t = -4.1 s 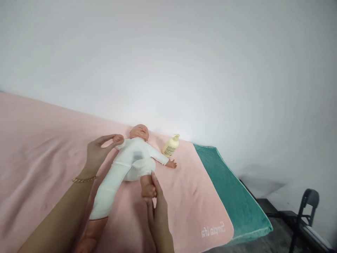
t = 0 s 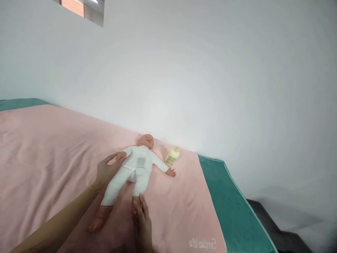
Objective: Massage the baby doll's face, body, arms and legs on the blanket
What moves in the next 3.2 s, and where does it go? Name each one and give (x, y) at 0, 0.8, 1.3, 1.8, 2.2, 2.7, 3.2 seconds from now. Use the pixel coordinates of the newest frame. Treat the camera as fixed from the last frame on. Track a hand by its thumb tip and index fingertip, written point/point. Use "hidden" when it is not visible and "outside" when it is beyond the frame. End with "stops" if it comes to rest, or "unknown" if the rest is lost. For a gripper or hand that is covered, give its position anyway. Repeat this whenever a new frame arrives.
right hand: (136, 214)/(135, 201) (141, 206)/(138, 192) (125, 228)/(124, 218) (139, 205)/(137, 192) (148, 172)/(148, 159) (141, 204)/(141, 191) (129, 228)/(126, 222)

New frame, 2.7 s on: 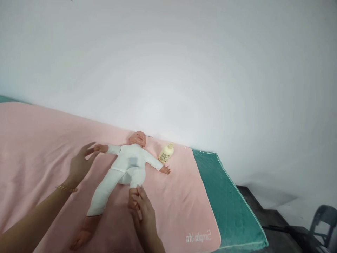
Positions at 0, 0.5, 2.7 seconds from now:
left hand: (98, 152)/(95, 144) (111, 138)/(110, 141) (101, 143)/(99, 141)
right hand: (133, 209)/(133, 195) (123, 233)/(118, 228) (132, 206)/(132, 193)

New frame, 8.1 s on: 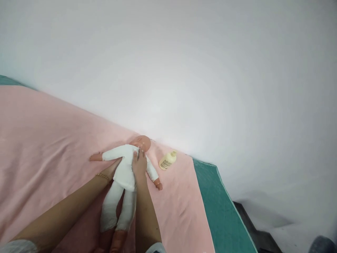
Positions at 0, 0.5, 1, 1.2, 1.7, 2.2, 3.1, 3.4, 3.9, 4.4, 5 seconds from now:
baby doll in white clothes: (127, 168) (130, 171) (127, 175) (127, 175) (127, 172) stops
right hand: (136, 152)/(140, 148) (138, 192)/(144, 180) (135, 197)/(135, 186) (135, 194)/(132, 186) (134, 185)/(127, 186) (131, 180)/(127, 182) (133, 178)/(130, 176) (132, 177)/(131, 173) (141, 161)/(138, 158) (135, 161)/(132, 161) (135, 161)/(133, 158)

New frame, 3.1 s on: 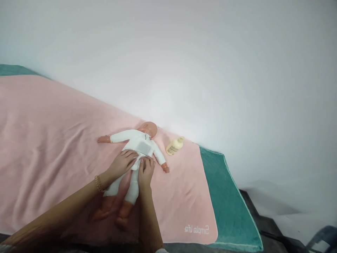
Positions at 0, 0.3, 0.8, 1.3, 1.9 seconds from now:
left hand: (136, 158)/(139, 156) (135, 158)/(138, 155) (142, 146)/(144, 145) stops
right hand: (143, 160)/(140, 158) (142, 159)/(141, 155) (149, 145)/(147, 143) (144, 146)/(142, 146) (144, 145)/(142, 143)

